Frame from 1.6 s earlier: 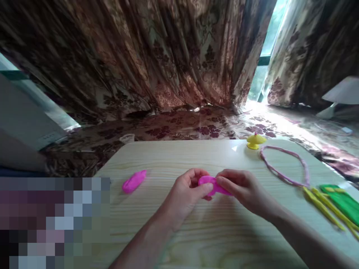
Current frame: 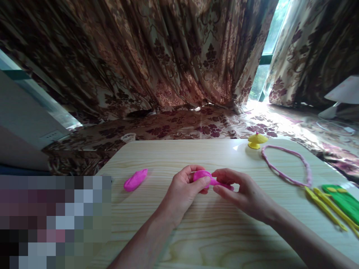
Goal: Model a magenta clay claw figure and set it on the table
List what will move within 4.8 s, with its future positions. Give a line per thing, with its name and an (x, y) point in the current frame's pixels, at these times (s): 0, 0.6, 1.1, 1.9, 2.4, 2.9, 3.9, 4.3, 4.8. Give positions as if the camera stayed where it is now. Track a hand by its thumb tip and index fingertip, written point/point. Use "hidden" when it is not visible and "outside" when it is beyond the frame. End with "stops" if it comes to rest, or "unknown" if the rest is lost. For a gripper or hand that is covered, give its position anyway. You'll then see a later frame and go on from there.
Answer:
spoon-shaped magenta clay piece: (212, 180) (213, 182) (209, 181) (215, 180) (216, 181) (215, 182) (218, 184) (214, 177) (217, 179)
left hand: (211, 177)/(207, 172) (210, 177)/(208, 174) (205, 176)/(205, 174) (204, 183)/(213, 180) (207, 184)/(214, 181) (207, 184)/(213, 183) (201, 181)/(201, 180) (206, 175)/(207, 172) (209, 178)/(214, 174)
right hand: (217, 187)/(213, 184) (218, 187)/(213, 185) (226, 186)/(222, 184) (242, 188)/(232, 190) (239, 190)/(228, 190) (236, 190)/(221, 182) (237, 189)/(226, 181) (217, 176)/(215, 185) (220, 181)/(220, 189)

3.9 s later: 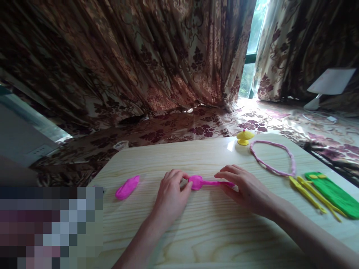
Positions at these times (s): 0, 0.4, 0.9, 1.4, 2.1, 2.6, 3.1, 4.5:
spoon-shaped magenta clay piece: (208, 183) (200, 177) (203, 179) (203, 181) (205, 177) (204, 177) (206, 178) (203, 183)
left hand: (191, 182)/(191, 181) (193, 176)/(194, 172) (195, 178)/(201, 174) (194, 178)/(199, 175) (198, 179)/(202, 185) (199, 180)/(203, 179) (205, 184)/(210, 176) (203, 182)/(208, 189)
right hand: (225, 186)/(214, 179) (203, 176)/(202, 184) (205, 181)/(207, 187) (205, 184)/(206, 190) (207, 179)/(204, 182) (207, 179)/(204, 184) (208, 175)/(207, 178) (208, 173)/(204, 175)

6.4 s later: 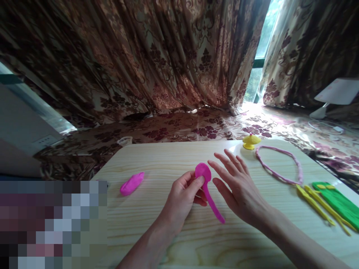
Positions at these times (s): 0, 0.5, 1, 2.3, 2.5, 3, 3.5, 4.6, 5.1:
spoon-shaped magenta clay piece: (206, 188) (213, 187) (213, 189) (208, 197) (207, 199) (212, 199) stops
oblong magenta clay lump: (132, 184) (132, 184) (132, 184) (132, 184) (132, 184) (143, 173) (167, 177) (192, 184) (199, 181)
left hand: (205, 176)/(210, 175) (209, 179)/(213, 176) (207, 178)/(211, 178) (192, 196)/(198, 195) (191, 197)/(196, 196) (145, 175)/(151, 169) (165, 180)/(169, 176) (192, 170)/(201, 188) (197, 171)/(204, 167)
right hand: (218, 180)/(209, 164) (218, 179)/(213, 164) (215, 180)/(209, 175) (226, 201)/(215, 200) (232, 205)/(222, 211) (237, 208)/(224, 200) (212, 189)/(203, 176) (207, 194)/(197, 173) (207, 184)/(204, 177)

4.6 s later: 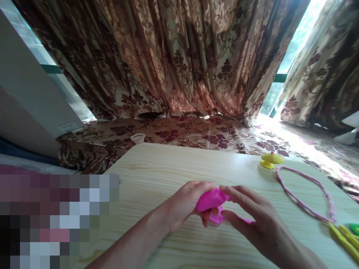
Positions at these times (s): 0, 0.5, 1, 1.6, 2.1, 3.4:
oblong magenta clay lump: (211, 200) (221, 199) (220, 197) (222, 192) (180, 163) (162, 173)
left hand: (214, 184)/(223, 207) (222, 187)/(227, 183) (218, 182)/(226, 200) (227, 201)/(231, 185) (187, 166)/(186, 157) unknown
right hand: (229, 216)/(221, 190) (231, 204)/(227, 195) (236, 208)/(235, 174) (235, 188)/(232, 196) (243, 186)/(236, 192) (214, 202)/(212, 169)

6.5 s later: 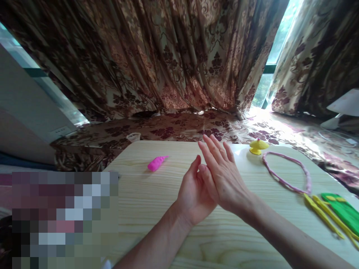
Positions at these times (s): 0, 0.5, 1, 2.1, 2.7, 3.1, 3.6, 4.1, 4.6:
left hand: (203, 157)/(222, 150) (204, 160)/(225, 153) (204, 159)/(228, 155) (198, 150)/(213, 141) (206, 156)/(220, 149) unknown
right hand: (204, 166)/(200, 144) (187, 169)/(186, 144) (172, 189)/(170, 156) (184, 163)/(180, 140) (190, 204)/(187, 168) (189, 206)/(187, 168) (194, 200)/(200, 160) (198, 203)/(198, 165) (222, 182)/(220, 156)

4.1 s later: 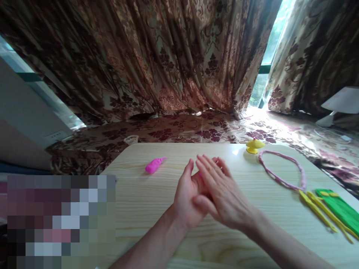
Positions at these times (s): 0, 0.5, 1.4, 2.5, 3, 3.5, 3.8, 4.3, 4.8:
spoon-shaped magenta clay piece: (234, 203) (234, 203) (234, 203) (234, 203) (234, 203) (234, 203) (234, 203) (215, 199) (228, 207)
small magenta clay strip: hidden (215, 181) (217, 182) hidden hidden hidden (208, 195) (195, 169) (220, 175)
left hand: (196, 161)/(217, 158) (220, 180)/(230, 172) (216, 184)/(220, 180) (204, 163)/(226, 163) (185, 159)/(217, 156) unknown
right hand: (193, 206)/(193, 167) (218, 183)/(215, 157) (221, 187)/(214, 185) (197, 163)/(199, 140) (183, 178)/(188, 145) (178, 201)/(181, 158) (207, 154)/(206, 142) (223, 199)/(225, 205) (225, 181)/(218, 172)

